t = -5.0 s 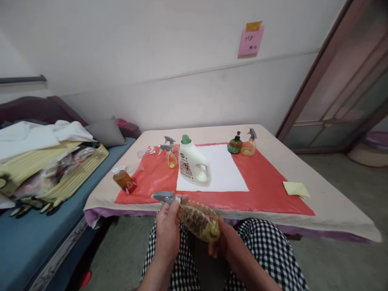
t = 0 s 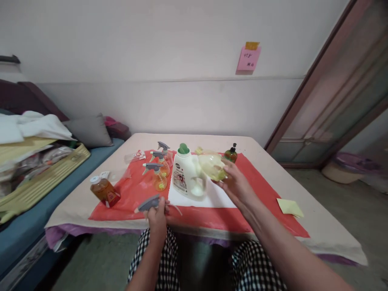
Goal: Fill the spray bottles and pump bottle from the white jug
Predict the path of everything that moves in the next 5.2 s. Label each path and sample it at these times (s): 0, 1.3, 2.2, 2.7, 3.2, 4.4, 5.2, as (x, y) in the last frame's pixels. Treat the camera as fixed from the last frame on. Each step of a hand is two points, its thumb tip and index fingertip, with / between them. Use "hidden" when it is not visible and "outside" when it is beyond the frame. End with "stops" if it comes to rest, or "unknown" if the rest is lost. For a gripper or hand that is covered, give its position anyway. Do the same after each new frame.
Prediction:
yellow translucent spray bottle: (212, 166) (190, 136) (225, 228) (215, 247) (217, 254) (168, 217) (154, 197)
gray trigger spray head: (150, 204) (155, 204) (141, 221) (174, 223) (178, 227) (141, 207) (146, 187)
left hand: (164, 196)/(167, 203) (167, 199)/(171, 206) (152, 205)/(159, 208) (203, 232)/(204, 218) (207, 237)/(211, 225) (157, 199)/(162, 200) (146, 206)/(143, 204)
right hand: (222, 165)/(220, 160) (185, 138)/(192, 124) (246, 229)/(238, 220) (236, 257)/(222, 235) (242, 264)/(229, 247) (220, 257)/(210, 249) (250, 244)/(240, 242)

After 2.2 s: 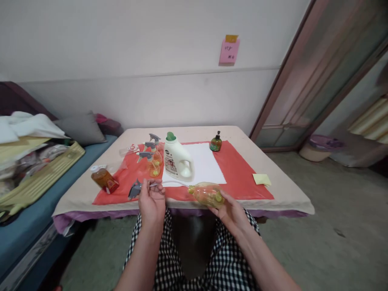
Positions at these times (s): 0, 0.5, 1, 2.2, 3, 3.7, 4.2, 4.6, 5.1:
yellow translucent spray bottle: (206, 195) (197, 205) (197, 209) (162, 192) (150, 182) stops
gray trigger spray head: (138, 189) (163, 188) (166, 190) (138, 184) (142, 172) stops
dark green pump bottle: (215, 145) (215, 145) (215, 145) (215, 145) (215, 145) (215, 145) (217, 139) (205, 171) (193, 170)
black pump head with tube: (218, 134) (218, 134) (218, 134) (218, 134) (218, 134) (218, 134) (221, 128) (197, 157) (171, 149)
left hand: (146, 178)/(152, 181) (185, 193)/(187, 184) (188, 196)/(192, 188) (151, 177)/(155, 179) (143, 187)/(140, 187) (209, 163)/(215, 161) (207, 162)/(213, 158) (205, 163)/(198, 154) (182, 154)/(185, 150)
right hand: (219, 191)/(215, 187) (207, 204)/(201, 197) (210, 207)/(206, 203) (200, 211)/(195, 211) (222, 201)/(218, 204) (215, 147)/(223, 143) (211, 140)/(224, 131) (202, 178)/(207, 158) (203, 162)/(190, 166)

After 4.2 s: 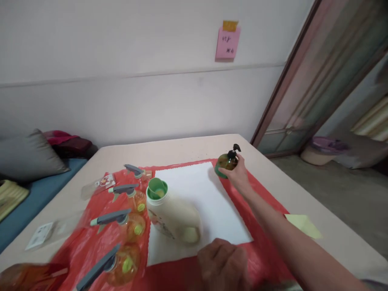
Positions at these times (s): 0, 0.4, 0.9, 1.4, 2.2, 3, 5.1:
dark green pump bottle: (226, 165) (233, 271) (209, 280) (210, 266) (209, 271) (207, 277) (170, 173)
black pump head with tube: (234, 151) (219, 264) (147, 278) (150, 271) (143, 282) (142, 270) (100, 242)
left hand: (238, 256)/(253, 252) (242, 280)/(217, 236) (182, 281)/(188, 246) (173, 244)/(189, 235) (170, 248)/(183, 248) (163, 243)/(178, 247) (113, 221)/(137, 219)
right hand: (221, 170)/(236, 154) outside/(236, 247) (233, 268)/(200, 258) outside/(222, 241) outside/(215, 240) outside/(226, 252) (161, 189)/(167, 145)

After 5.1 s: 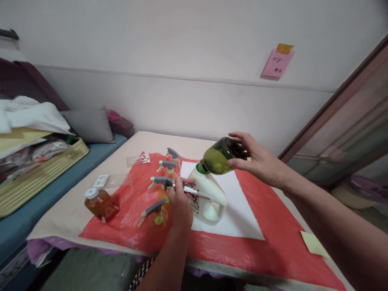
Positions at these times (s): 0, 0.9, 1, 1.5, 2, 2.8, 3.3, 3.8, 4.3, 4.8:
dark green pump bottle: (223, 156) (236, 175) (240, 184) (251, 207) (246, 213) (239, 224) (239, 224) (236, 226) (238, 228) (238, 230)
black pump head with tube: (171, 185) (174, 185) (175, 185) (185, 191) (212, 203) (208, 203) (207, 202) (203, 199) stops
left hand: (177, 177)/(188, 182) (180, 177)/(191, 183) (181, 177)/(192, 183) (179, 180)/(190, 184) (208, 191)/(216, 193) (211, 195)/(217, 200) (213, 196)/(221, 200) (208, 195)/(217, 197) (209, 195)/(217, 200) (209, 194)/(215, 200)
right hand: (226, 161)/(228, 135) (251, 176)/(248, 166) (256, 184)/(247, 180) (270, 204)/(255, 198) (261, 221)/(250, 199) (255, 223)/(230, 212) (259, 216)/(232, 224) (256, 219)/(230, 229) unknown

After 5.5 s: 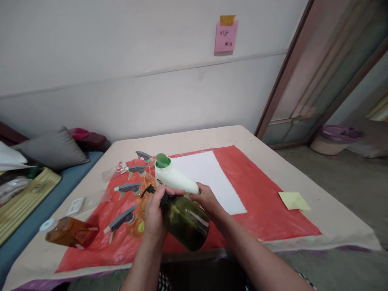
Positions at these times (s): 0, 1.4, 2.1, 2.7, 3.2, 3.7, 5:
dark green pump bottle: (186, 221) (169, 188) (164, 190) (164, 190) (164, 190) (164, 190) (169, 188)
black pump head with tube: (151, 191) (163, 176) stops
white jug with green spout: (175, 179) (217, 161) stops
left hand: (164, 188)/(170, 194) (171, 178)/(158, 170) (192, 190)/(193, 200) (207, 194)/(206, 213) (195, 188)/(204, 210) (174, 181)/(185, 205) (170, 179)/(160, 172)
right hand: (187, 195)/(187, 189) (222, 167)/(228, 166) (224, 177)/(224, 173) (196, 197)/(193, 198) (209, 186)/(198, 196) (222, 173)/(223, 200) (218, 174)/(221, 199)

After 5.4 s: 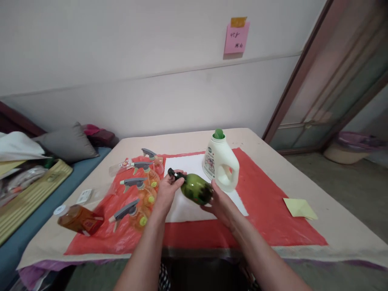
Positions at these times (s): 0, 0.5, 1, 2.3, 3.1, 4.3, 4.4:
dark green pump bottle: (196, 189) (198, 193) (213, 184) (190, 180) (185, 185) stops
black pump head with tube: (174, 174) (175, 175) (153, 176) (171, 183) stops
white jug with green spout: (221, 162) (221, 162) (221, 162) (219, 160) hidden (245, 186) (244, 186)
left hand: (182, 176)/(180, 172) (175, 173)/(178, 172) (154, 168)/(155, 173) (189, 178)/(183, 171) (208, 182)/(202, 176) (201, 173)/(207, 175) (201, 173)/(207, 176)
right hand: (212, 178)/(201, 186) (205, 185)/(202, 183) (220, 178)/(216, 179) (213, 170)/(222, 163) unknown

